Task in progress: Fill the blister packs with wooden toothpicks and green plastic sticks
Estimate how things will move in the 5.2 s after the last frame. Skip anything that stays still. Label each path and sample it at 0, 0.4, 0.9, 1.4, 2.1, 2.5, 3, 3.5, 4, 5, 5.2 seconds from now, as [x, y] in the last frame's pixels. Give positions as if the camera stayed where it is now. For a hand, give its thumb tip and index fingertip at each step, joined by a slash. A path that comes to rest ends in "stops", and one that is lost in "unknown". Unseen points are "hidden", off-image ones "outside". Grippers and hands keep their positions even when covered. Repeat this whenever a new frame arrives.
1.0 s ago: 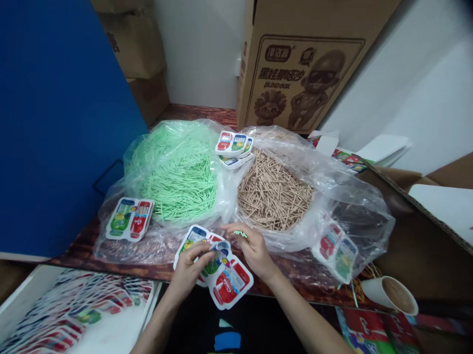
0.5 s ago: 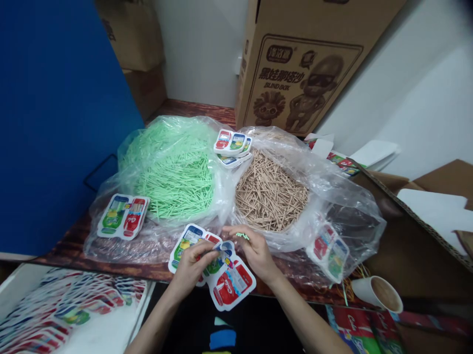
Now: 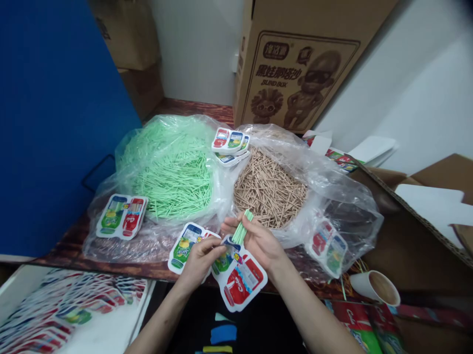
green and red soda-print pack: [236, 273] [238, 255] [235, 258] [238, 243] [231, 244] [231, 245] [229, 250] [217, 246] [209, 242] stops
bunch of wooden toothpicks: hidden hidden hidden hidden hidden hidden [280, 182] [261, 222] [241, 245] [275, 213] [260, 231]
left hand: [225, 248]/[227, 249] [225, 240]/[226, 239] [226, 243]/[225, 244] [240, 242]/[237, 249] [235, 241]/[231, 246] [236, 243]/[232, 244] [233, 246]/[229, 246] [221, 244]/[215, 247] [212, 241]/[206, 240] stops
right hand: [241, 215]/[241, 218] [238, 236]/[233, 221] [241, 244]/[227, 238] [245, 238]/[244, 242] [271, 178]/[269, 180] [272, 182]/[268, 185] [275, 173]/[276, 178] [258, 221]/[255, 219] [242, 246]/[236, 246] [269, 203]/[271, 207] [253, 225]/[250, 223]

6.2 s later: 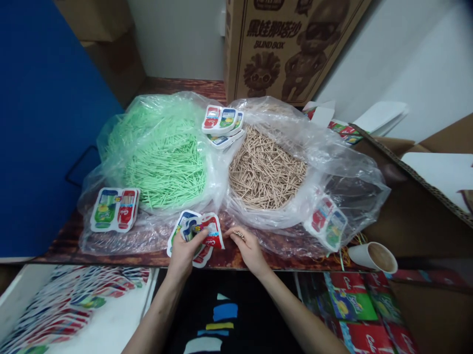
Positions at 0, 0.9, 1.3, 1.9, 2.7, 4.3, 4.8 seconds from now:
green and red soda-print pack: [202, 232] [207, 233] [213, 239] [223, 245] [218, 238] [109, 211] [109, 211]
bunch of wooden toothpicks: [239, 235] [239, 235] [240, 236] [238, 218] hidden hidden hidden
left hand: [207, 230]/[203, 225] [212, 234]/[209, 227] [218, 241]/[217, 238] [229, 246]/[227, 243] [221, 236]/[224, 235] unknown
right hand: [231, 234]/[225, 237] [231, 234]/[226, 238] [232, 235]/[226, 237] [237, 208]/[235, 210] [233, 235]/[224, 233] [168, 185]/[167, 190] [155, 185]/[157, 182]

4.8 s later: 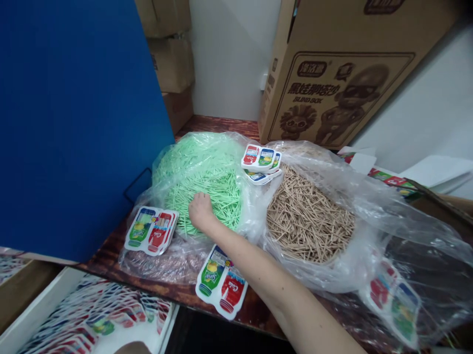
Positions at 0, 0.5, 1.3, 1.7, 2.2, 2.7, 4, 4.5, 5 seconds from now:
green and red soda-print pack: [222, 281] [222, 281] [222, 281] [222, 281] [229, 281] [224, 275] [223, 278] [229, 283] [238, 308]
bunch of green sticks: hidden hidden [235, 214] [247, 294] [268, 285] [269, 292] stops
right hand: [193, 211]/[195, 208] [197, 214]/[197, 209] [223, 206]/[231, 206] [233, 284]/[232, 283] [263, 285]/[257, 284] [263, 291]/[256, 295] stops

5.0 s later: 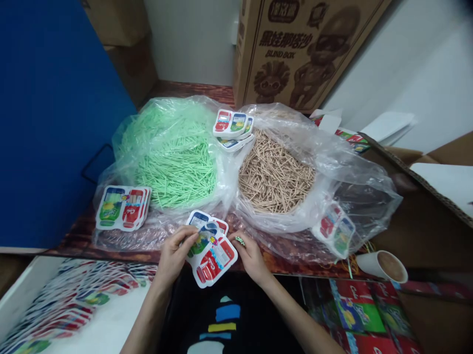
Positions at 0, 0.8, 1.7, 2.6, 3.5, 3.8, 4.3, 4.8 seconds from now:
green and red soda-print pack: [211, 256] [225, 261] [229, 247] [241, 247] [222, 240] [219, 240] stops
bunch of green sticks: [240, 241] [236, 218] hidden hidden hidden hidden hidden hidden
left hand: [197, 237]/[200, 238] [215, 238]/[215, 239] [215, 235]/[212, 237] [241, 254]/[238, 242] [227, 238]/[222, 236] stops
right hand: [233, 241]/[228, 246] [229, 214]/[228, 218] [236, 233]/[222, 231] [237, 233]/[252, 246] [275, 179]/[274, 176] [287, 160]/[286, 163] [280, 159]/[285, 158] [287, 151]/[288, 149]

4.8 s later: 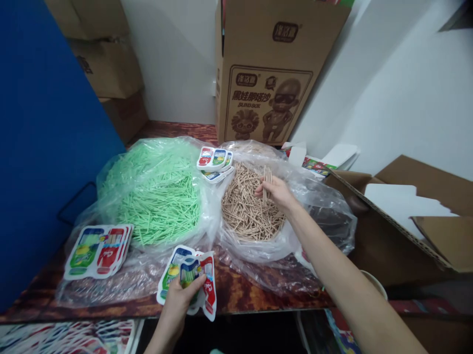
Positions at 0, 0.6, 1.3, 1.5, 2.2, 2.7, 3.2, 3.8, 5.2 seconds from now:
green and red soda-print pack: [199, 279] [184, 272] [182, 272] [183, 271] [184, 272] [184, 271] [185, 272] [186, 272] [204, 278]
bunch of wooden toothpicks: [266, 184] [227, 265] [258, 209] [254, 212] [228, 266] [229, 272] [229, 273] [227, 270] [229, 235]
left hand: [207, 274]/[203, 270] [193, 271]/[190, 265] [192, 271]/[189, 265] [193, 270]/[189, 264] [194, 272]/[191, 267] [194, 271]/[191, 266] [195, 271]/[191, 267] [195, 272]/[192, 266] [208, 277]/[205, 277]
right hand: [260, 182]/[261, 180] [225, 269]/[220, 268] [254, 204]/[253, 205] [251, 207]/[250, 208] [224, 268]/[219, 255] [222, 273]/[216, 277] [222, 272]/[216, 276] [221, 272]/[215, 277] [225, 229]/[224, 226]

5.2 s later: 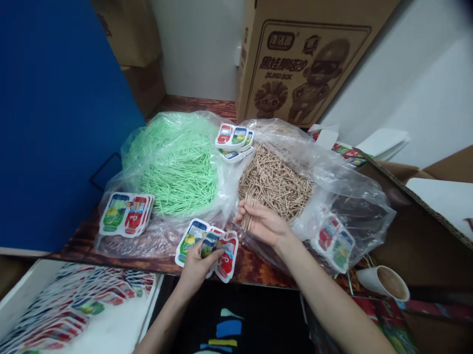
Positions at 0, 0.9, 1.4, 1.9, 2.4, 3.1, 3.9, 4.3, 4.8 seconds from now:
green and red soda-print pack: [220, 251] [216, 250] [213, 245] [209, 245] [125, 212] [120, 213] stops
bunch of wooden toothpicks: [248, 214] [224, 234] hidden hidden hidden hidden hidden hidden hidden
bunch of green sticks: hidden hidden hidden hidden hidden hidden hidden [197, 164] [209, 198]
left hand: [223, 250]/[220, 250] [220, 247]/[218, 245] [215, 245]/[214, 243] [212, 243]/[210, 242] [125, 207]/[119, 205] [121, 230]/[118, 226] [128, 232]/[130, 227] [126, 234]/[127, 230] [173, 198]/[172, 192]
right hand: [243, 208]/[243, 205] [230, 234]/[224, 236] [231, 232]/[227, 239] [223, 242]/[215, 239] [209, 234]/[206, 240] [197, 179]/[198, 178] [197, 168]/[195, 170] [200, 166]/[196, 169] [195, 195]/[202, 197]

